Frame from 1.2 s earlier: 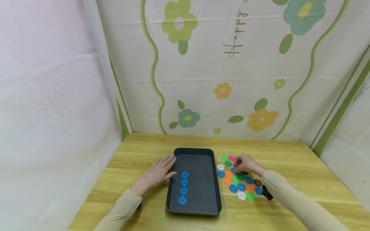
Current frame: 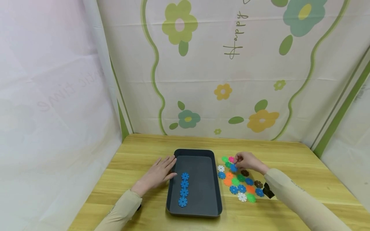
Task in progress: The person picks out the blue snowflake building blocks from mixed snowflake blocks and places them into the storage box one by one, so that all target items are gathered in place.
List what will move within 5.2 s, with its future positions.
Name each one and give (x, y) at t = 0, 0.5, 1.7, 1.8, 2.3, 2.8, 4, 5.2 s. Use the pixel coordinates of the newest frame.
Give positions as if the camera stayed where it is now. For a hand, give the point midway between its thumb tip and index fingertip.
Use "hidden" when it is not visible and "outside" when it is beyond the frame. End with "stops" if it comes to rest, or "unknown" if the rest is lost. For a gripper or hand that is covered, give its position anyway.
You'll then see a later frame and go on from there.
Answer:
blue snowflake block: (234, 168) (218, 158) (186, 166) stops
right hand: (236, 167) (222, 158) (188, 165) (188, 166) (187, 166) (191, 164) (242, 175) (262, 195)

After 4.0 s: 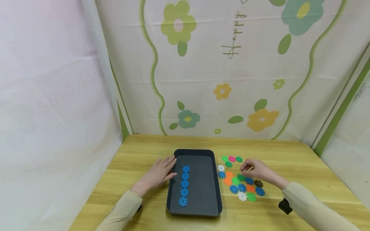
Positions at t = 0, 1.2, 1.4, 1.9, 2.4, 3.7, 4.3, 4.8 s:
blue snowflake block: (260, 191) (259, 190) (259, 190) (258, 189) (239, 184) (200, 197) (200, 200) (199, 202)
right hand: (242, 174) (262, 194) (263, 194) (261, 189) (242, 184) (202, 196) (202, 199) (202, 200)

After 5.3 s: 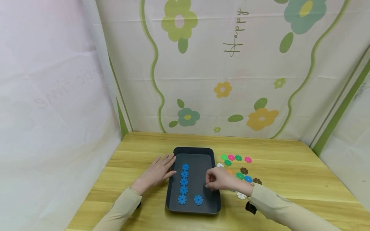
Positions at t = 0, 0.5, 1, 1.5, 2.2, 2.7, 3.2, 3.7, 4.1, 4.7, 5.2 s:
blue snowflake block: (248, 179) (248, 179) (248, 179) (248, 178) (247, 178) (240, 175) (219, 172) (203, 185) (200, 189) stops
right hand: (207, 188) (232, 179) (248, 178) (250, 180) (251, 179) (242, 174) (221, 172) (204, 182) (199, 187) (197, 188) (199, 184)

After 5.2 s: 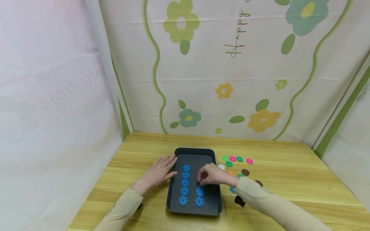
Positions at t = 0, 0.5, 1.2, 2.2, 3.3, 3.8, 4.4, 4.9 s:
blue snowflake block: (242, 188) (242, 188) (242, 188) (241, 188) (237, 182) (219, 171) (203, 180) (201, 182)
right hand: (200, 185) (220, 175) (243, 187) (244, 191) (240, 181) (222, 170) (204, 178) (203, 180)

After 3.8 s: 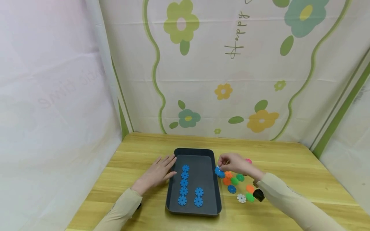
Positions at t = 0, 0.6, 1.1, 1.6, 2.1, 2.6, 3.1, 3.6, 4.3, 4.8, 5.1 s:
blue snowflake block: (219, 171) (202, 179) (200, 182) stops
right hand: (221, 170) (203, 178) (202, 180) (202, 181) (200, 181) (207, 175) (225, 180) (234, 192) (234, 192) (234, 189) (231, 182)

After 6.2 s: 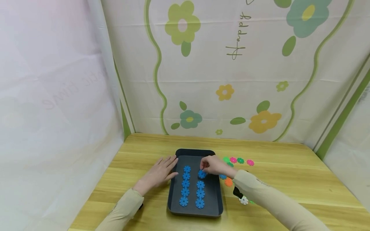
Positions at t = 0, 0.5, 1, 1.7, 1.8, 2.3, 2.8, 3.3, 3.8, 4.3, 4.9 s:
blue snowflake block: (223, 176) (223, 176) (223, 176) (223, 176) (223, 176) (223, 176) (222, 175) (223, 175) (222, 164) (209, 161) (201, 168)
right hand: (203, 172) (202, 174) (202, 175) (209, 167) (212, 166) (224, 174) (225, 180) (226, 176) (224, 163) (211, 160) (203, 166)

